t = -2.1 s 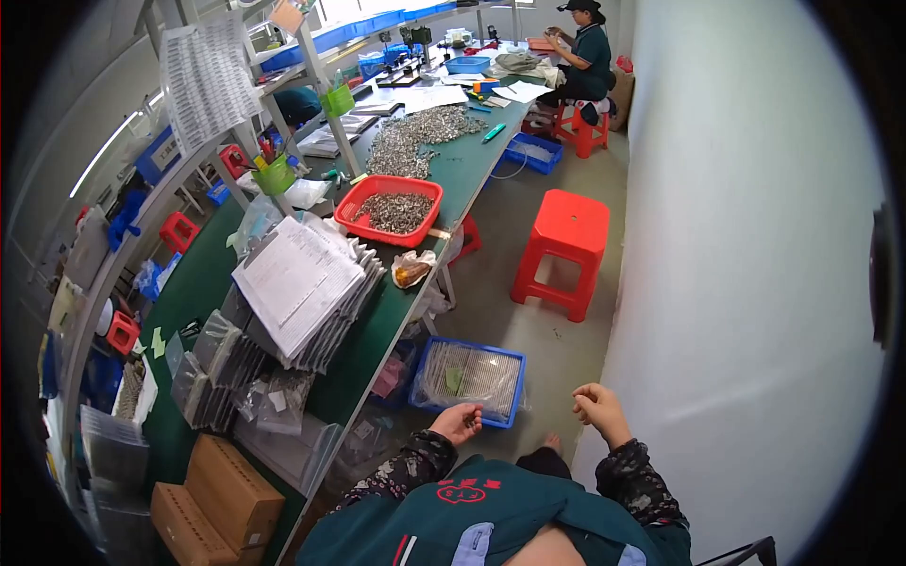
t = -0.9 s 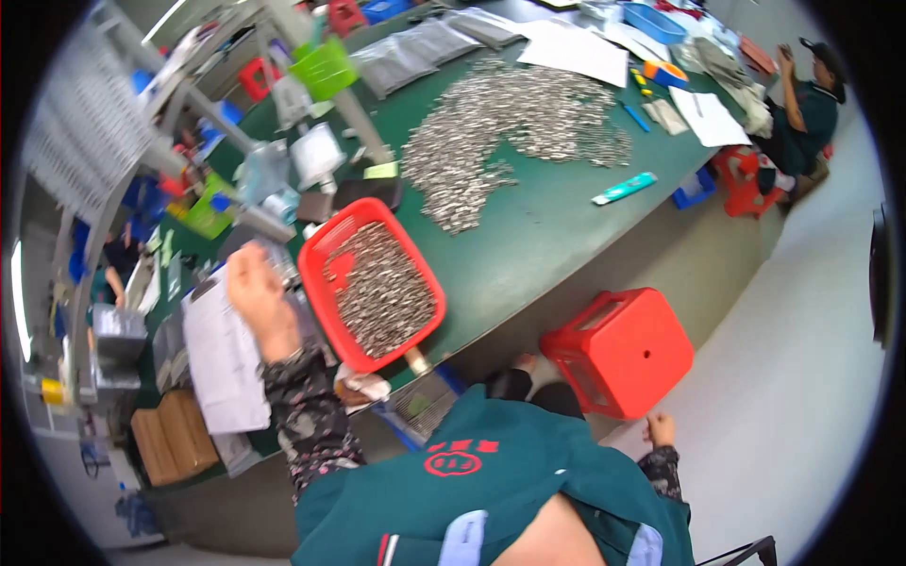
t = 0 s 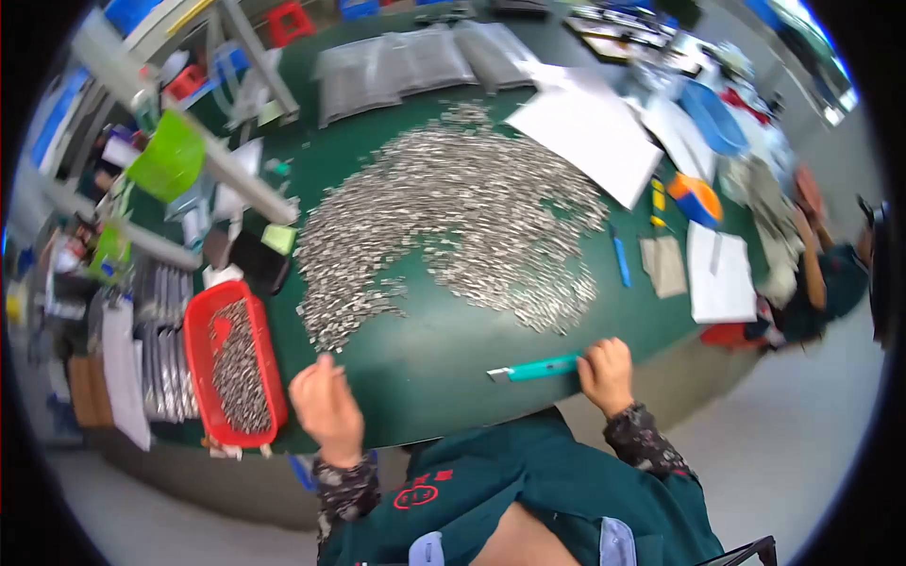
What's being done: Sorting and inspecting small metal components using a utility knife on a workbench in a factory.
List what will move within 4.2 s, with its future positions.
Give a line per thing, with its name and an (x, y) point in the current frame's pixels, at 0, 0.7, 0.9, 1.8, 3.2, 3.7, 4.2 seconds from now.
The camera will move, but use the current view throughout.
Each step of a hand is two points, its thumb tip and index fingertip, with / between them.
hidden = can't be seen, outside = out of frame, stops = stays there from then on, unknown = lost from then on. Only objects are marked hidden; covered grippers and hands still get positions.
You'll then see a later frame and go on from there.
left hand: (339, 377)/(332, 357) (379, 408)/(366, 396) (362, 414)/(348, 400) (423, 400)/(404, 387) (410, 403)/(398, 393) unknown
right hand: (587, 361)/(594, 358) (617, 333)/(622, 341) (611, 334)/(614, 338) (596, 344)/(600, 348) (606, 348)/(613, 355) unknown

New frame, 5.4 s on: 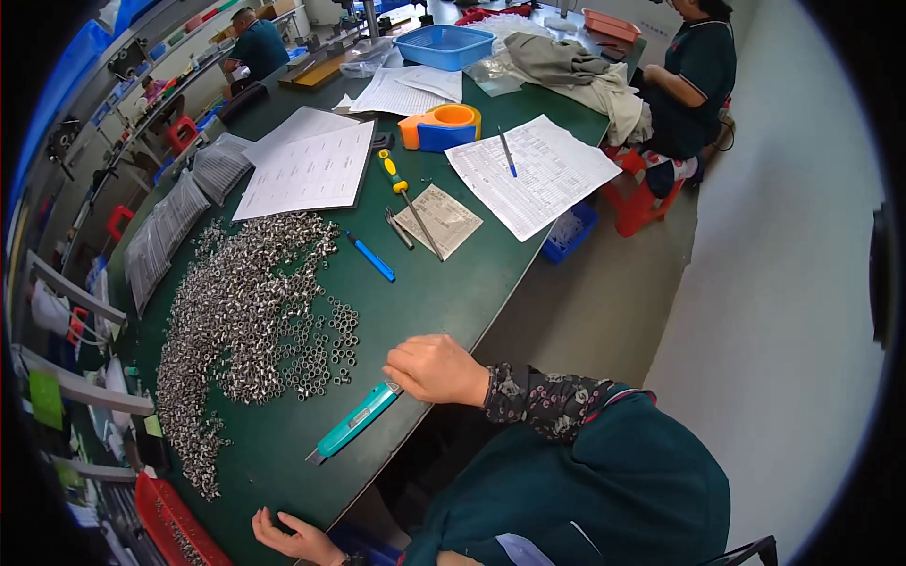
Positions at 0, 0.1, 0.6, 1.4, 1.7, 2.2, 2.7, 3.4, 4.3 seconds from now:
left hand: (276, 519)/(263, 513) (274, 522)/(259, 515) (274, 521)/(260, 514) (283, 518)/(271, 512) (291, 521)/(277, 514) (298, 510)/(284, 506) (340, 533)/(346, 546) (349, 496)/(340, 491) (388, 494)/(381, 483)
right hand: (390, 372)/(407, 369) (387, 374)/(405, 372) (389, 374)/(404, 372) (400, 365)/(415, 366) (409, 349)/(423, 354) (411, 340)/(427, 344) (381, 299)/(396, 304) (350, 305)/(362, 302) (355, 276)/(357, 273)

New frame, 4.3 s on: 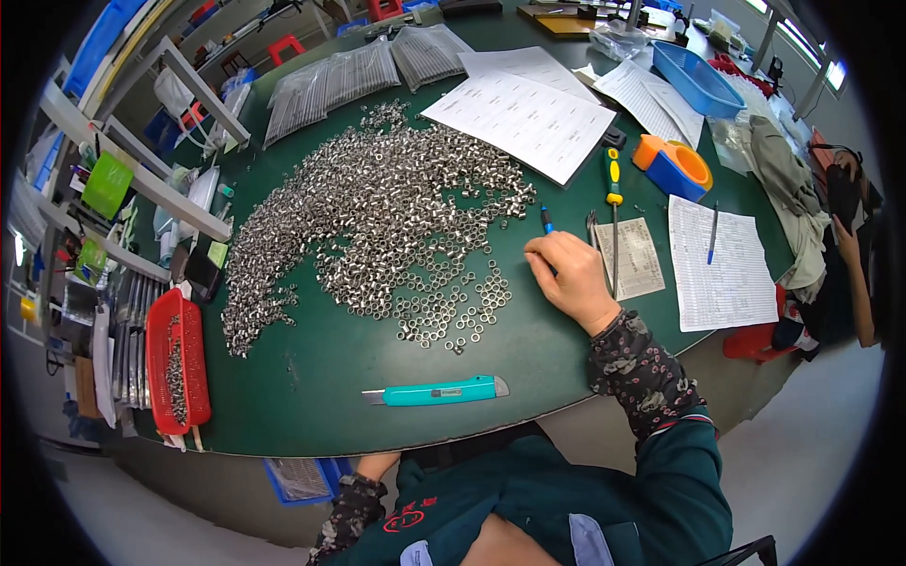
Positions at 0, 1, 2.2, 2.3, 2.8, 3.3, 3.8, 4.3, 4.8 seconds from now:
small metal ring: hidden (472, 245) hidden hidden (436, 362) (425, 361) (365, 339) (361, 332) (362, 311)
left hand: (399, 439)/(401, 426) (397, 325)/(406, 315) (385, 352)/(397, 359) (385, 364)/(392, 371) (433, 366)/(440, 376) (417, 362)/(424, 363) (362, 345)/(362, 329) (354, 337)/(358, 324) (352, 315)/(359, 305)
right hand: (533, 256)/(538, 255) (480, 252)/(478, 245) (406, 370)/(416, 352) (400, 380)/(411, 365) (433, 375)/(434, 363) (441, 343)/(445, 338) (456, 392)/(454, 375) (506, 380)/(503, 361) (465, 409)/(458, 386)

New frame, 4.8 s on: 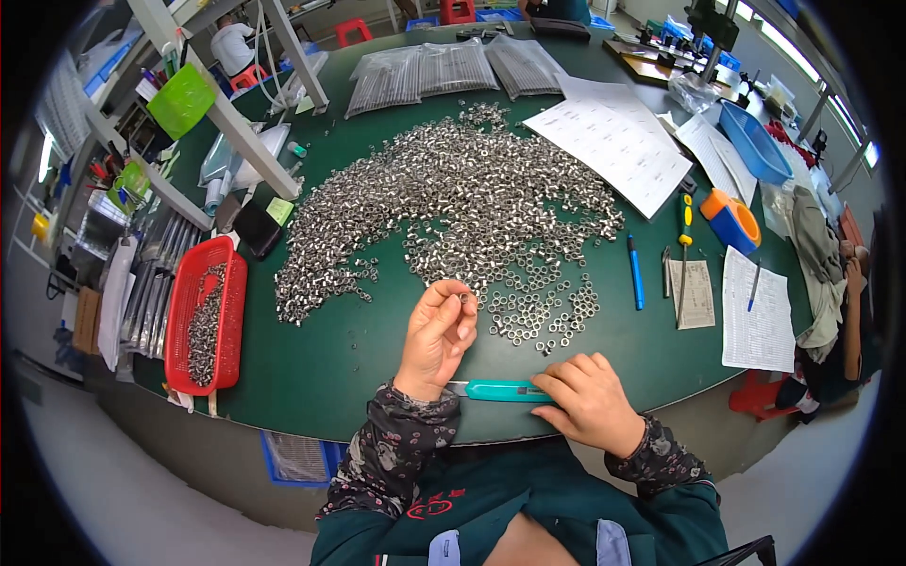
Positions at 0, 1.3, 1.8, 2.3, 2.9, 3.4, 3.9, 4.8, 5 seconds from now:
teal utility knife: (507, 391) (509, 293) (503, 308) (501, 309) (512, 294) (517, 287) (503, 302) (497, 312) (498, 313)
small metal ring: (463, 297) (435, 275) (442, 289) (442, 295) (440, 288) (444, 284) (441, 286) (440, 302) (440, 305)
left hand: (452, 300)/(461, 290) (419, 276)/(432, 274) (429, 281)/(442, 284) (431, 280)/(443, 294) (426, 278)/(442, 293) (428, 280)/(446, 280) (426, 280)/(441, 288) (436, 280)/(442, 299) (438, 281)/(439, 303)
right hand: (542, 410)/(543, 386) (529, 311)/(527, 282) (526, 329)/(520, 304) (526, 328)/(522, 300) (532, 315)/(533, 287) (536, 308)/(538, 283) (530, 322)/(527, 293) (525, 332)/(522, 302) (528, 330)/(523, 302)

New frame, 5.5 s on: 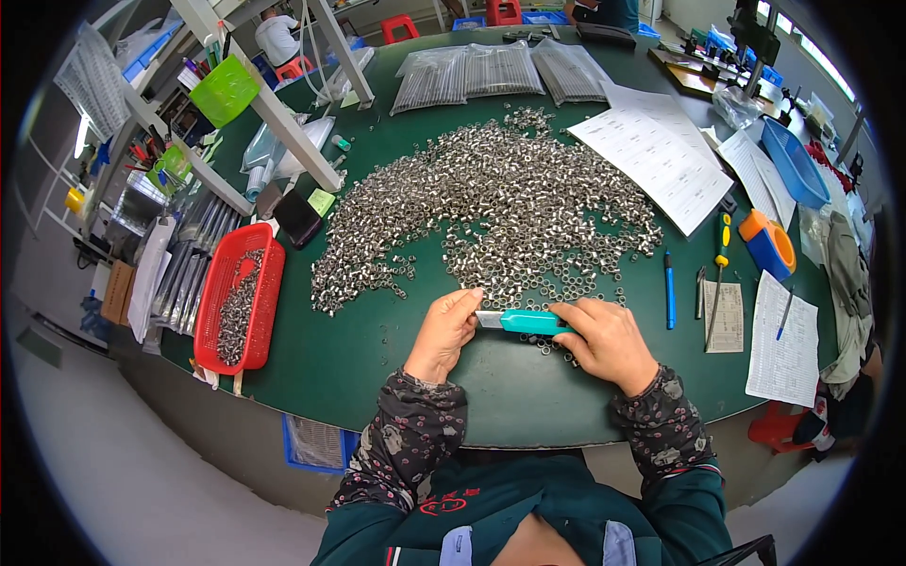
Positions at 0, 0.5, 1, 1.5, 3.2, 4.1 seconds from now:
small metal ring: (474, 311) (478, 312) (479, 296) (478, 288) (480, 299) (482, 297)
left hand: (477, 286)/(472, 309) (481, 291)/(474, 318) (465, 283)/(478, 296) (468, 289)/(478, 286) (473, 293)/(479, 289) (474, 291)/(481, 294)

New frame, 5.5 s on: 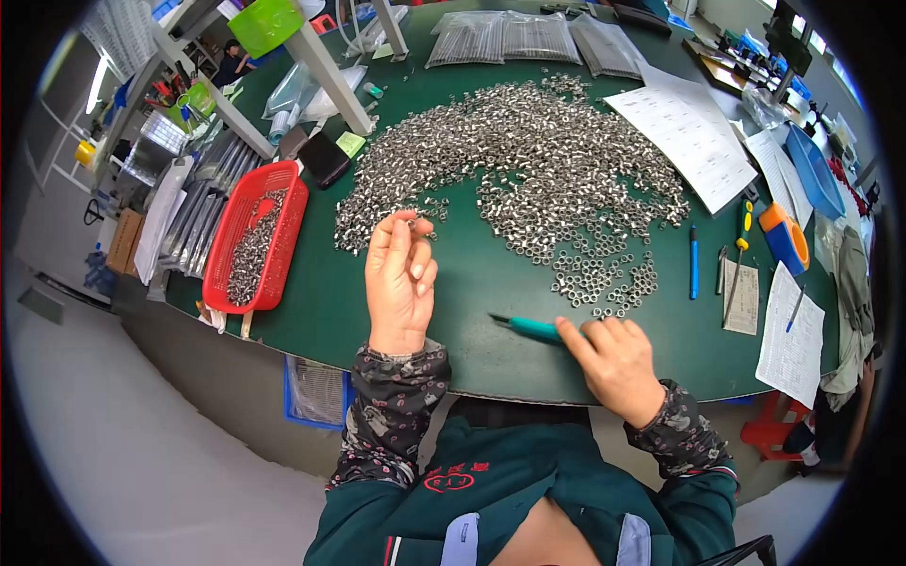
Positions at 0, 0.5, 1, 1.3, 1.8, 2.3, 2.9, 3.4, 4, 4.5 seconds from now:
teal utility knife: (537, 330) (495, 308) (475, 312) (478, 307) (504, 306) (502, 320) stops
small metal ring: (411, 222) (400, 287) (414, 289) (418, 288) (360, 263) hidden hidden hidden hidden hidden
left hand: (394, 226)/(408, 218) (388, 288)/(398, 280) (400, 287)/(410, 285) (404, 282)/(418, 288) (353, 262)/(358, 260) (270, 152)/(273, 156) (304, 143)/(311, 132) (302, 155)/(314, 134) stops
right hand: (592, 346)/(575, 315) (528, 337)/(520, 300) (502, 335)/(494, 306) (508, 331)/(500, 301) (529, 333)/(526, 298) (532, 343)/(526, 308) (541, 340)/(529, 303) stops

